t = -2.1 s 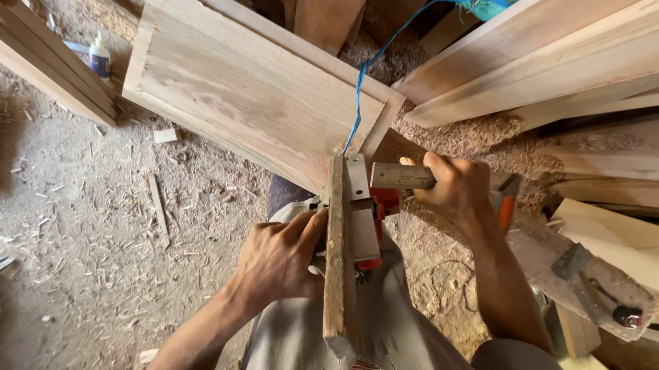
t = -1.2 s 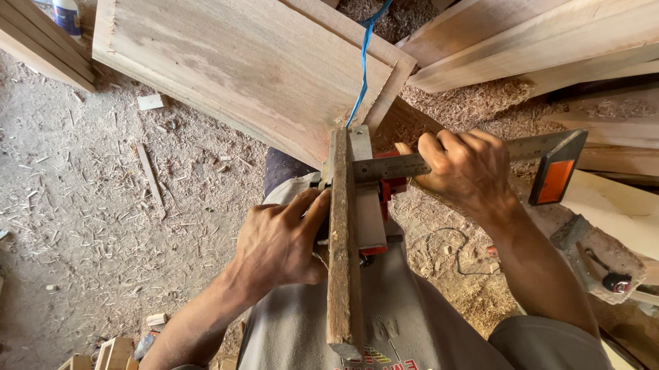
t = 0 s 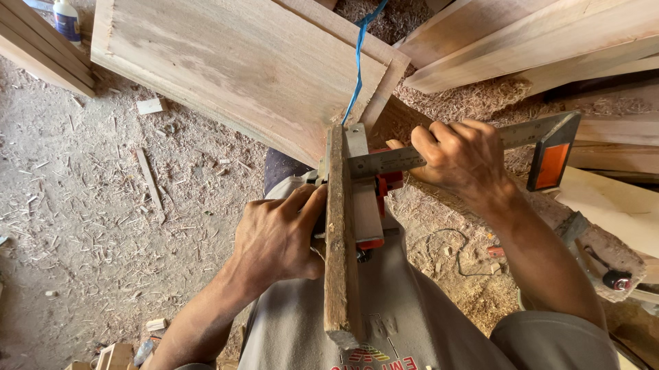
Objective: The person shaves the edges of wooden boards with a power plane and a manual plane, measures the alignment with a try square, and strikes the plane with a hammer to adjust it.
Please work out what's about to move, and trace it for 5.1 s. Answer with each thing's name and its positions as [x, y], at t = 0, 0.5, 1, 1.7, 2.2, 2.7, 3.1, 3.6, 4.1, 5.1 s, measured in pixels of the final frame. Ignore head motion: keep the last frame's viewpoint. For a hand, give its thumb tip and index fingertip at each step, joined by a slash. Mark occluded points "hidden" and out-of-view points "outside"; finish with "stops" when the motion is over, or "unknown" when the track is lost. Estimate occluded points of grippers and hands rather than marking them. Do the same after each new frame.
red power planer with wooden fence: [354, 201] [362, 205] [357, 197] [361, 219] [380, 193] [396, 189] [350, 200] [332, 212] [320, 220] [324, 213]
try square with orange handle: [494, 139] [508, 160] [522, 203] [539, 230] stops
small metal nail: hidden hidden hidden hidden hidden hidden hidden [429, 207] [360, 217] [361, 210]
left hand: [319, 242]/[323, 183] [344, 235]/[329, 193] [346, 232]/[339, 181] [358, 251]/[351, 196] [369, 225]/[350, 165] [377, 210]/[357, 162] [351, 220]/[293, 164] [336, 229]/[274, 182] [351, 235]/[286, 182] [356, 225]/[338, 216]
right hand: [392, 150]/[436, 155] [452, 133]/[471, 149] [502, 193]/[519, 179] [429, 185]/[420, 181] [501, 183]/[504, 182] [478, 187]/[480, 181] [459, 195]/[463, 203] [444, 213]/[447, 202] [372, 219]/[369, 208] [370, 212]/[375, 201]

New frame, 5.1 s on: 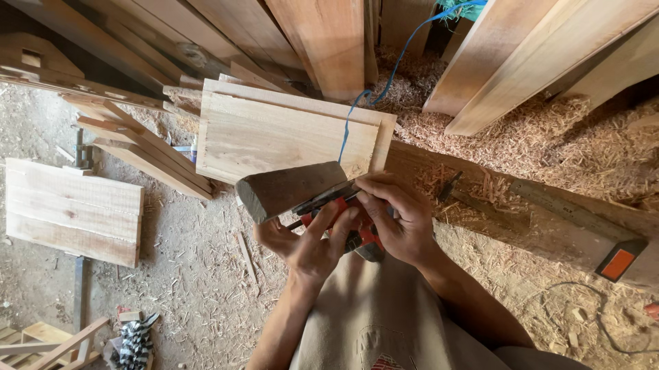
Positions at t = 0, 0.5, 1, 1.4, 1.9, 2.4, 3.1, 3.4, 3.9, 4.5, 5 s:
red power planer with wooden fence: [327, 202] [330, 201] [333, 199] [333, 193] [329, 193] [328, 190] [330, 196] [332, 195] [342, 204] [358, 204] [362, 211]
try square with orange handle: [587, 219] [587, 219] [587, 219] [587, 219] [587, 219] [587, 219] [587, 219] [587, 219] [587, 219] [603, 175] [585, 173]
hammer with wooden handle: [471, 200] [471, 200] [462, 187] [448, 178] [435, 170] [426, 171] [396, 192] [419, 166] [462, 208] stops
small metal nail: [352, 195] [349, 192] [354, 191] [356, 183] [357, 183] [356, 181] hidden hidden hidden hidden hidden
left hand: [358, 212]/[336, 203] [345, 205]/[336, 194] [346, 204]/[342, 195] [350, 196]/[348, 191] [352, 199]/[343, 186] [351, 197]/[343, 185] [352, 198]/[347, 186] [341, 204]/[330, 193] [327, 218]/[292, 201] [359, 239]/[330, 204] [358, 247]/[330, 203]
right hand: [362, 197]/[360, 186] [384, 196]/[386, 171] [462, 194]/[471, 187] [431, 199]/[447, 167] [416, 206]/[430, 171] [413, 205]/[425, 165] [396, 211]/[401, 175] [415, 194]/[426, 164] [538, 198]/[562, 185] [606, 169]/[611, 174] [623, 166]/[616, 180]

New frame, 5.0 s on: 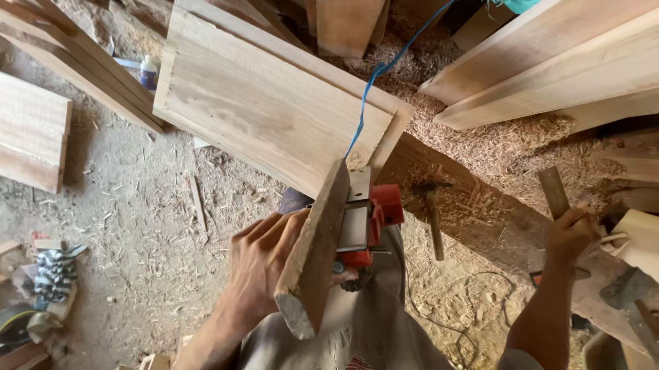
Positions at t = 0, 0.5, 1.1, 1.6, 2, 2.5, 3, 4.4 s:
red power planer with wooden fence: [348, 228] [349, 225] [344, 215] stops
try square with orange handle: [561, 216] [473, 175] [456, 158] [455, 155] [457, 159] [460, 156] [465, 157] [474, 162]
left hand: [338, 269]/[313, 212] [323, 247]/[316, 210] [338, 253]/[313, 206] [334, 257]/[312, 205] [335, 254]/[313, 204] [334, 257]/[313, 204] [338, 257]/[315, 204] [339, 250]/[316, 204]
right hand: [580, 204]/[569, 214] [419, 175]/[453, 185] [404, 174]/[448, 181] [403, 177]/[446, 175] [408, 178]/[447, 177] [405, 172]/[445, 174] stops

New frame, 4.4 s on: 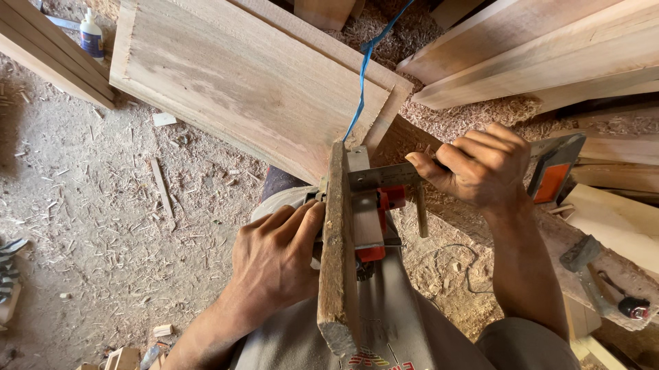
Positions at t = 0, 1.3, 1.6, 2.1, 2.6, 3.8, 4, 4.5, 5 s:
red power planer with wooden fence: [356, 218] [336, 203] [325, 195] [323, 223] [303, 260] [285, 269] [284, 271] [270, 274] [278, 264]
try square with orange handle: [489, 159] [509, 233] stops
hammer with wooden handle: [421, 206] [421, 206] [421, 206] [421, 206] [421, 206] [533, 207] outside [130, 348] [70, 345]
left hand: [351, 253]/[325, 204] [323, 252]/[264, 230] [327, 234]/[219, 226] [343, 242]/[289, 242] [324, 273]/[318, 279] [316, 281]/[303, 289] [322, 285]/[307, 294] [311, 285]/[292, 293] [312, 277]/[294, 284]
right hand: [417, 168]/[451, 169] [487, 211]/[493, 215] [471, 209]/[481, 216] [487, 182]/[498, 186] [379, 269]/[370, 266] [536, 251]/[537, 224] outside outside/[129, 341] outside/[70, 339]

